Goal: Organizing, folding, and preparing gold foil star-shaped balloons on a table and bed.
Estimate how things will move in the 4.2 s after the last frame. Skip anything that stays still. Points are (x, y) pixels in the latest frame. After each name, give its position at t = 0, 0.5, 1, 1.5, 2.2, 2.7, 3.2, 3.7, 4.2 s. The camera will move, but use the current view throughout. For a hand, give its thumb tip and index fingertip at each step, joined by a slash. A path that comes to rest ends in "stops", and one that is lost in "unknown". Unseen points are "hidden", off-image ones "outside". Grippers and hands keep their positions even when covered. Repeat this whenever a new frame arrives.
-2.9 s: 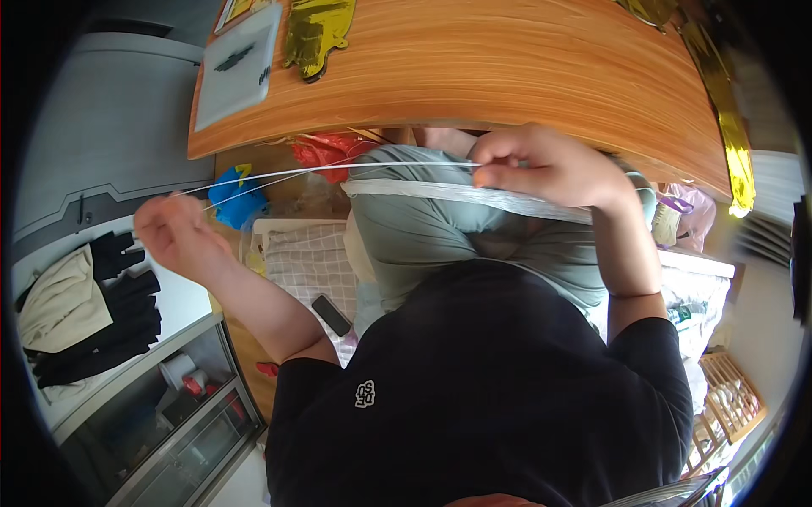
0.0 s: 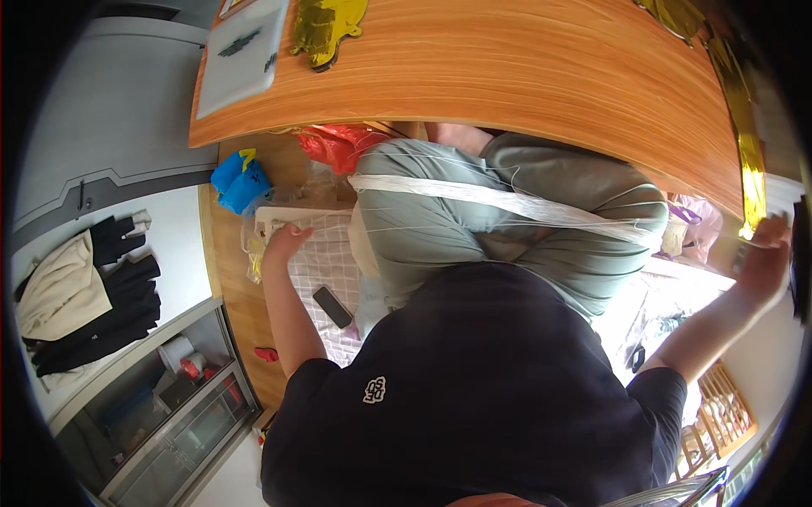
white ribbon strand: (520, 224) (471, 242) (476, 228) (469, 228) (451, 230) (471, 221) (477, 234) (471, 246) (482, 249)
left hand: (308, 218)/(299, 220) (488, 249)/(490, 234) (469, 235)/(469, 237) (453, 217)/(453, 233) (421, 188)/(434, 222) (457, 217)/(480, 218) (470, 231)/(472, 236) (461, 230)/(467, 249) (471, 243)/(479, 251)

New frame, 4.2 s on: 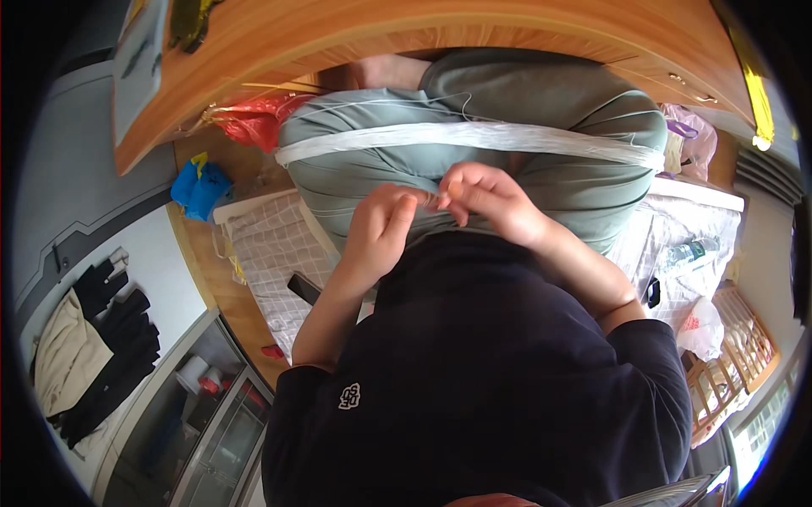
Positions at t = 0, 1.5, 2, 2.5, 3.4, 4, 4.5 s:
white ribbon strand: (428, 199) (419, 203) (437, 213) (435, 219) (435, 194) (433, 200) (440, 215)
left hand: (409, 195)/(429, 201) (387, 188)/(432, 203) (411, 201)/(444, 213) (421, 208)/(435, 212) (432, 218)/(428, 204) (422, 204)/(442, 198) (424, 212)/(446, 216)
right hand: (454, 187)/(447, 204) (448, 193)/(445, 212) (456, 188)/(450, 206) (459, 204)/(454, 220) (453, 204)/(453, 223) (446, 211)/(449, 184) (455, 231)/(444, 217)

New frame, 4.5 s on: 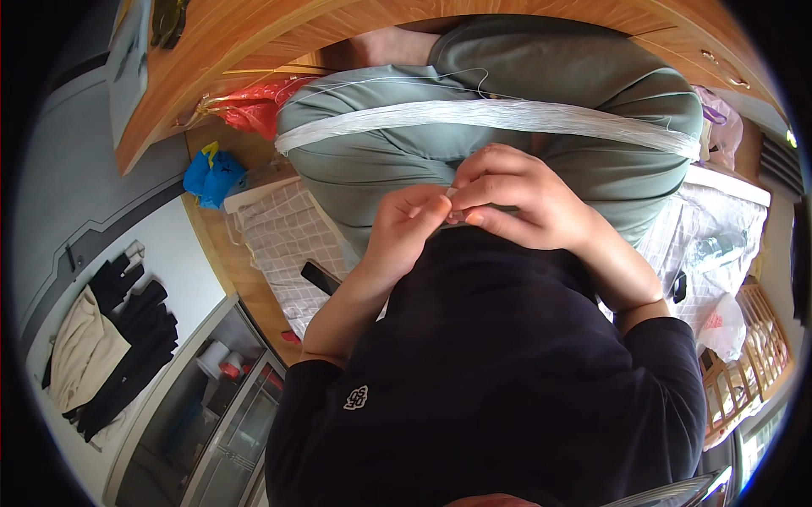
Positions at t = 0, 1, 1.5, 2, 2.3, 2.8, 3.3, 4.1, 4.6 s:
white ribbon strand: (452, 203) (473, 209) outside hidden hidden hidden hidden hidden hidden
white ribbon strand: hidden hidden hidden hidden hidden hidden (401, 79) (432, 79) (382, 78)
left hand: (433, 200)/(459, 203) (472, 221)/(454, 198) outside unknown
right hand: (469, 221)/(456, 206) (484, 161)/(479, 197) (498, 129)/(488, 151) (478, 146)/(474, 162) (481, 144)/(476, 161) (489, 136)/(483, 156) (518, 116)/(513, 130) (467, 74)/(483, 66) (452, 65)/(453, 52)

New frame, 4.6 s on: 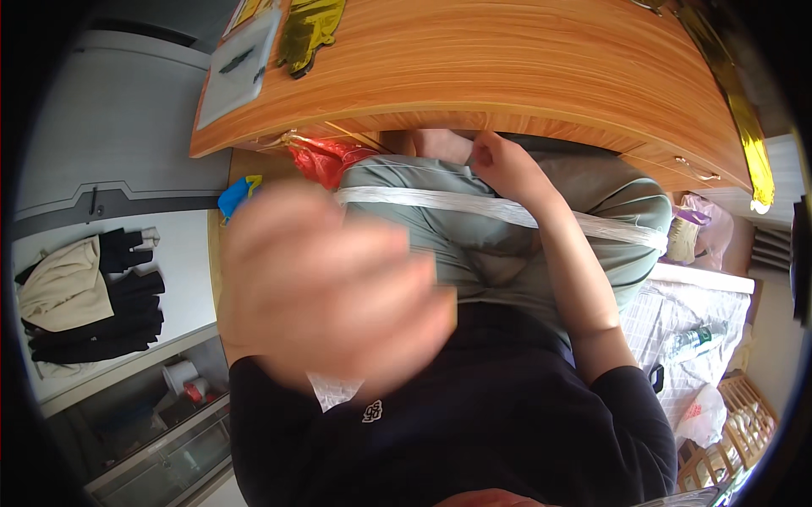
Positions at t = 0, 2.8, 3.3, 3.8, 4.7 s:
white ribbon strand: (438, 166) (413, 163) (409, 159) (484, 233) (495, 117)
left hand: (420, 297)/(433, 283) (157, 178)/(175, 195) (179, 168)/(187, 194) (265, 218)/(264, 236) (505, 145)/(504, 129)

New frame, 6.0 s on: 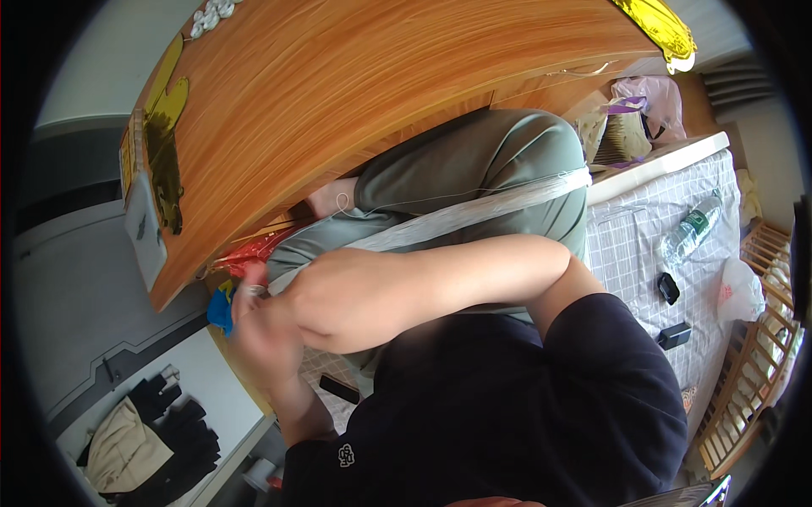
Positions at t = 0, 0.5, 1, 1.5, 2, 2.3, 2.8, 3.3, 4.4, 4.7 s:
white ribbon strand: (255, 290) (289, 351) (248, 338) (264, 328) (262, 383) (234, 358) (252, 353) (248, 291) (285, 336) (268, 292)
left hand: (247, 336)/(262, 294) (266, 402)/(280, 345) (256, 385)/(259, 326) (281, 437)/(273, 349) (269, 424)/(286, 360) (225, 388)/(258, 337) (234, 369)/(268, 333) (248, 303)/(250, 257) (325, 315)/(325, 302) (331, 308)/(332, 296)
right hand: (299, 332)/(295, 320) (297, 326)/(301, 316) (314, 323)/(319, 314) (304, 346)/(311, 337) (308, 342)/(313, 335) (295, 334)/(301, 329) (271, 319)/(277, 312) (276, 303)/(282, 289) (290, 339)/(307, 307) (285, 338)/(315, 310)

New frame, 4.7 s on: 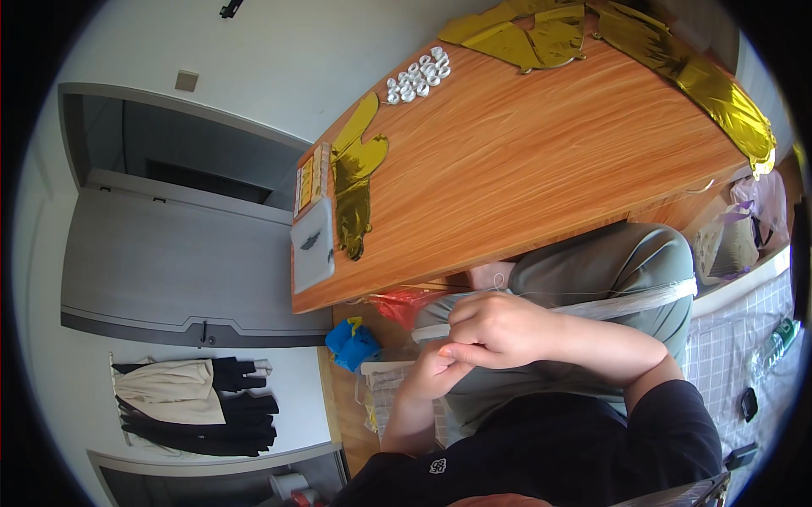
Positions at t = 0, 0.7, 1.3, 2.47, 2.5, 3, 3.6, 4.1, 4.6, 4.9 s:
white ribbon strand: (441, 325) (439, 250) (392, 103) (391, 108) (391, 108) hidden hidden hidden hidden hidden
white ribbon strand: (543, 290) (543, 290) (543, 290) (543, 290) (543, 290) (543, 290) (527, 293) (515, 292) (461, 351) (449, 367)
left hand: (477, 355)/(481, 347) (432, 253)/(411, 252) (396, 107)/(387, 107) (383, 119)/(382, 112) (390, 117)/(387, 110) (497, 315)/(505, 297) (461, 298)/(458, 294) (440, 304)/(432, 305) (370, 351)/(361, 356) (328, 357)/(323, 366)
right hand: (448, 357)/(474, 347) (497, 268)/(528, 281) (550, 182)/(575, 204) (549, 185)/(577, 210) (553, 179)/(580, 205) (567, 147)/(582, 194) (565, 154)/(585, 198) (567, 154)/(585, 198) (560, 151)/(572, 196) (562, 151)/(573, 197)

